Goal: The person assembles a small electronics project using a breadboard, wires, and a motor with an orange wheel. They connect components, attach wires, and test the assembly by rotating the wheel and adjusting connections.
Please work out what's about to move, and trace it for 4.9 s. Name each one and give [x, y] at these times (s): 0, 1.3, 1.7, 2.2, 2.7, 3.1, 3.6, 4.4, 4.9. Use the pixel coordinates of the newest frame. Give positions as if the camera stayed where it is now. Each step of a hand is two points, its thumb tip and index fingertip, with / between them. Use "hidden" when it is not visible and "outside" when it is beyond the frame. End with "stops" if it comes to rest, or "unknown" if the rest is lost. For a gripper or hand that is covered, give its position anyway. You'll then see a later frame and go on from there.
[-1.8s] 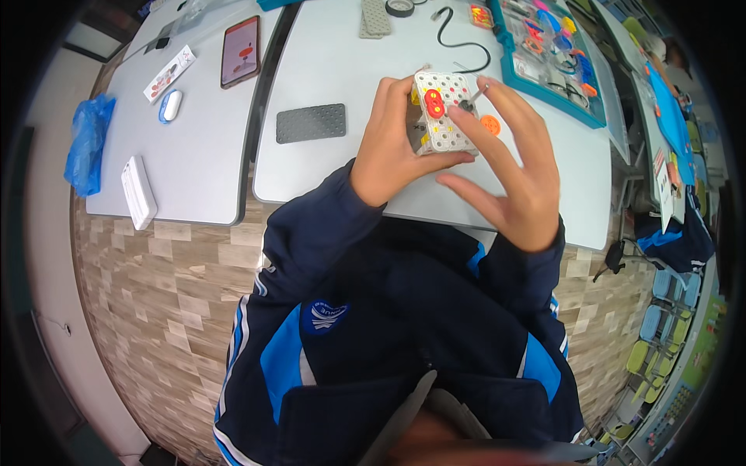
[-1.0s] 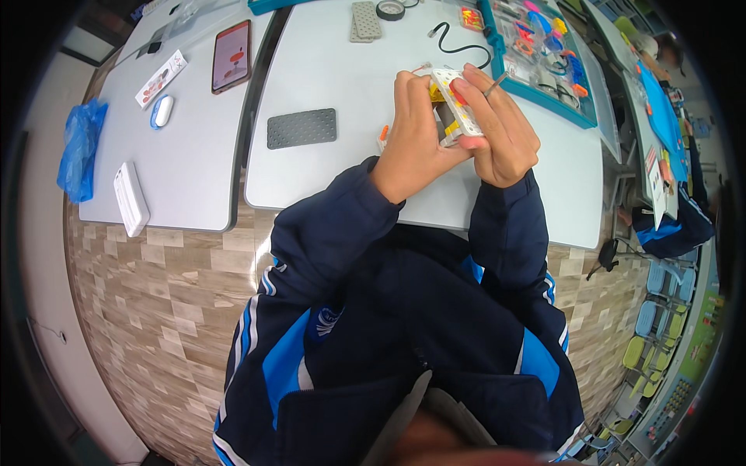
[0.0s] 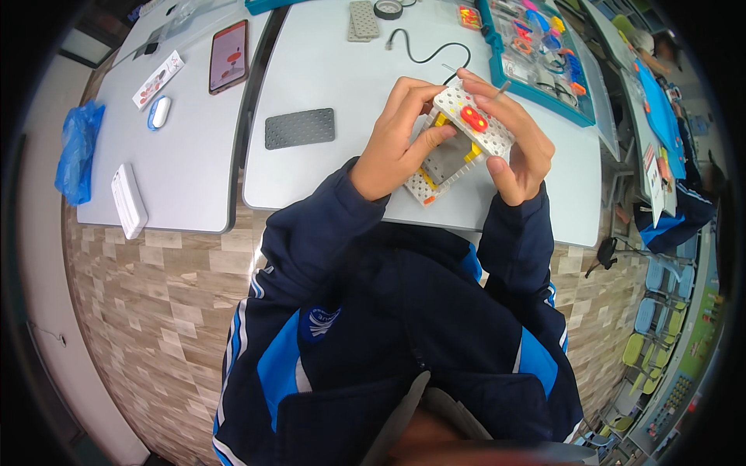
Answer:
white perforated plate with red connector: [474, 119] [483, 110] [492, 74] [533, 77] [487, 146] [462, 176] [464, 171] [463, 164] [462, 159]
gray motor with black cable: hidden [437, 105] [462, 75] [559, 94] [513, 156] [487, 177] [482, 168] [473, 154] [472, 150]
gray frame assembly with yellow brackets: [444, 161] [450, 145] [455, 128] [397, 93] [386, 91] stops
short metal shaft: [501, 90] [503, 81] [512, 52] [485, 91] [464, 121] [433, 161] [452, 172] [442, 170] [443, 164]
small dark bushing: hidden [489, 93] [487, 106] [483, 123] [479, 139] [454, 171] [461, 169] [457, 166] [456, 160]
left hand: [458, 141]/[446, 94] [474, 143]/[454, 130] [472, 138]/[450, 117] [398, 86]/[373, 62] [463, 185]/[430, 99] [456, 226]/[458, 139] [473, 210]/[465, 133] [476, 189]/[465, 130] [478, 184]/[461, 125]
right hand: [484, 150]/[475, 98] [466, 115]/[477, 93] [485, 78]/[496, 66] [567, 80]/[542, 66] [513, 120]/[491, 124] [486, 139]/[435, 139] [474, 130]/[452, 137] [479, 123]/[466, 129] [476, 118]/[464, 128]

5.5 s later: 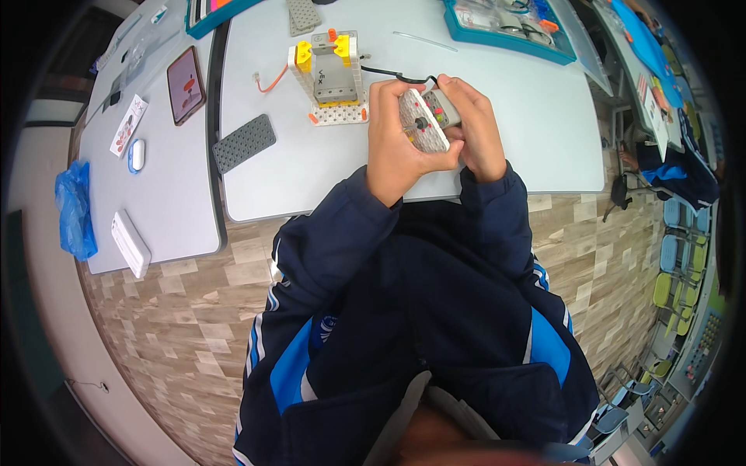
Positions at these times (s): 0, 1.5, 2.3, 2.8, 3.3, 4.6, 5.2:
white perforated plate with red connector: [424, 121] [406, 120] stops
gray motor with black cable: [442, 108] [548, 151] [532, 137] [512, 124] [464, 130] [461, 143] [467, 151]
short metal shaft: [413, 128] hidden hidden [496, 104] hidden [449, 114] [431, 92]
small dark bushing: [421, 123] hidden [453, 239] [423, 83] hidden [424, 102] [424, 102]
left hand: [453, 144]/[415, 88] [407, 219]/[414, 211] [447, 237]/[449, 225] [419, 90]/[417, 77] [453, 114]/[455, 109] [453, 123]/[461, 122] [437, 114]/[452, 101]
right hand: [444, 76]/[435, 93] [569, 137]/[546, 133] [544, 119]/[525, 127] [528, 113]/[503, 109] [483, 117]/[451, 101] [484, 117]/[471, 117] [517, 137]/[534, 112]

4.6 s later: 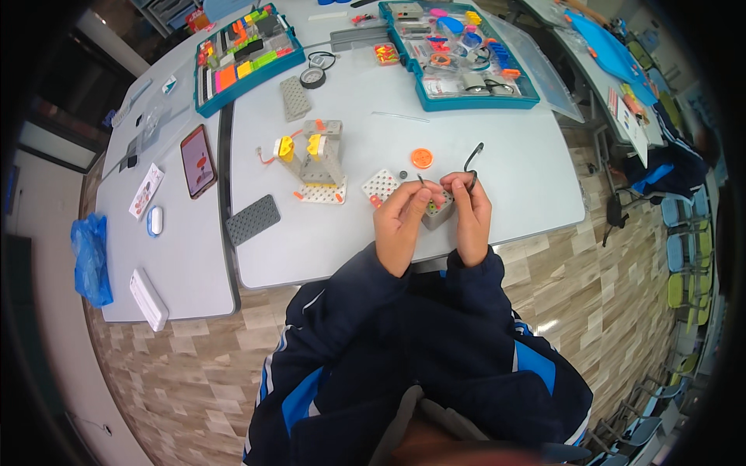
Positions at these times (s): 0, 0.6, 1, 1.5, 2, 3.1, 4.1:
short metal shaft: [423, 184] [401, 171] [389, 180] [439, 120] [436, 45] hidden hidden
left hand: [427, 193]/[436, 189] [406, 190]/[419, 175] [401, 196]/[405, 189] [395, 214]/[412, 206] [408, 232]/[420, 227] [470, 333]/[474, 326] [445, 310]/[451, 302]
right hand: [456, 180]/[446, 182] [483, 195]/[495, 168] [416, 213]/[413, 194] [469, 113]/[462, 110] [453, 44]/[448, 53] [458, 40]/[456, 40] [428, 43]/[435, 43]

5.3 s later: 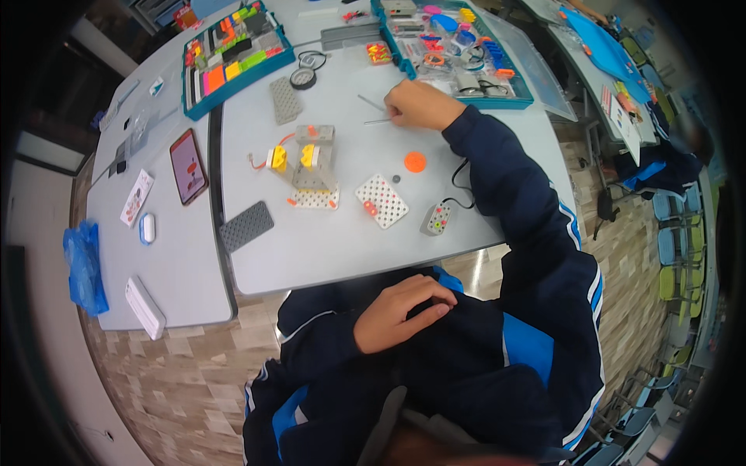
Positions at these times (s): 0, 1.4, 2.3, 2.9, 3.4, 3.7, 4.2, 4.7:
gray motor with black cable: [437, 219] [436, 227] [437, 229] [432, 230] [432, 245] [418, 263] hidden hidden
long metal shaft: [387, 120] [475, 231] [458, 233] [453, 226] [450, 242] [449, 247] [455, 246] [446, 253]
left hand: [445, 310]/[451, 301] [444, 246]/[428, 213] [442, 248]/[431, 214] [444, 249]/[425, 214] [453, 245]/[447, 233] [445, 240]/[445, 237] [450, 249]/[448, 241] [461, 256]/[464, 249]
right hand: [396, 120]/[397, 114] [474, 221]/[474, 222] [457, 224]/[453, 227] [472, 208]/[468, 187] [416, 166]/[416, 142] [421, 172]/[424, 148] [431, 176]/[433, 149] [434, 178]/[433, 153]

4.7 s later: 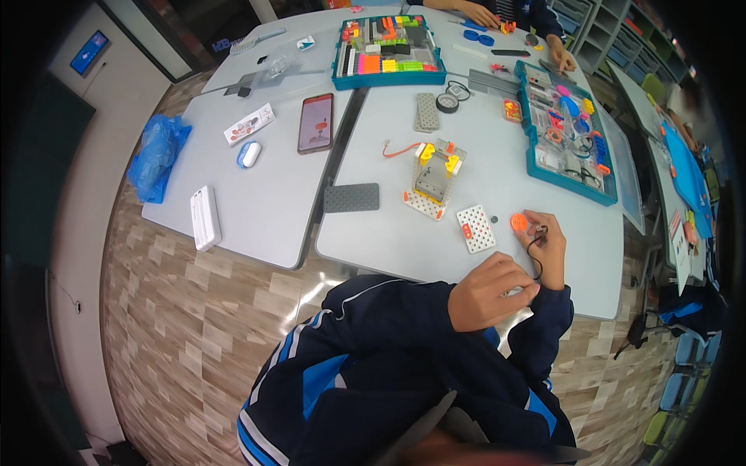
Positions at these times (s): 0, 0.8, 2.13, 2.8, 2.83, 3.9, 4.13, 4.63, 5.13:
orange wheel: [519, 223] [544, 225] [570, 244] [531, 294] [532, 295] [532, 294] [524, 292] [553, 304] [552, 231]
left hand: [526, 299]/[533, 291] [527, 304]/[530, 300] [514, 291]/[522, 287] [507, 298]/[520, 289] [507, 298]/[520, 289] [505, 295]/[519, 287] [501, 293]/[518, 285] [501, 290]/[516, 285] [504, 309]/[515, 272]
right hand: [519, 234]/[526, 212] [540, 232]/[548, 221] [556, 249]/[578, 230] [517, 305]/[538, 274] [517, 306]/[539, 275] [519, 305]/[534, 274] [514, 304]/[524, 272] [536, 317]/[551, 276] [549, 238]/[560, 223]

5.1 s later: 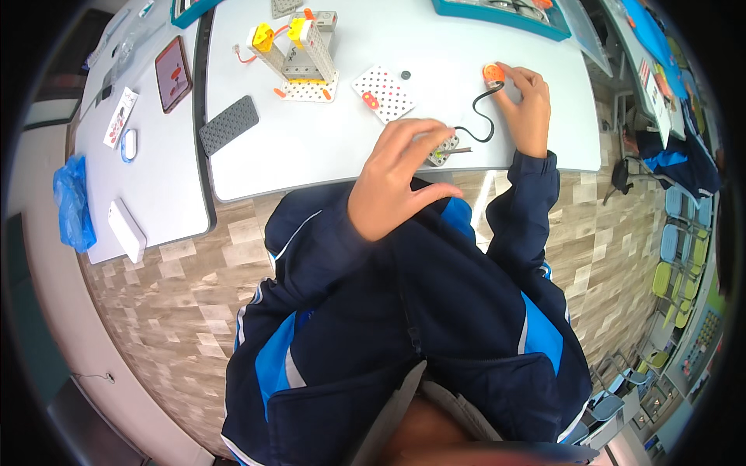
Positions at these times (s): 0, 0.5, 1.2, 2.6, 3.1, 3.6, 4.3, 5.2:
gray motor with black cable: [442, 149] [418, 139] [366, 146] [440, 88] [436, 81] [443, 79] [441, 85] [448, 109]
gray frame assembly with yellow brackets: [301, 56] [301, 56] [301, 56] [282, 83] [266, 88] stops
short metal shaft: hidden hidden hidden [317, 20] [317, 20] [309, 34] [385, 3] [385, 69]
long metal shaft: [456, 151] [386, 86] [336, 103] [451, 75] [454, 56] [455, 55] [454, 57] [458, 88]
left hand: [455, 184]/[452, 134] [428, 148]/[427, 108] [370, 115]/[372, 105] [313, 99]/[248, 69] outside [318, 31]/[305, 26] [375, 5]/outside [392, 79]/[385, 71]
right hand: [492, 84]/[501, 64] [485, 115]/[475, 102] [393, 164]/[397, 129] [434, 111]/[449, 92] [438, 105]/[455, 79] [438, 112]/[456, 81] [443, 108]/[455, 81] [517, 157]/[518, 147]

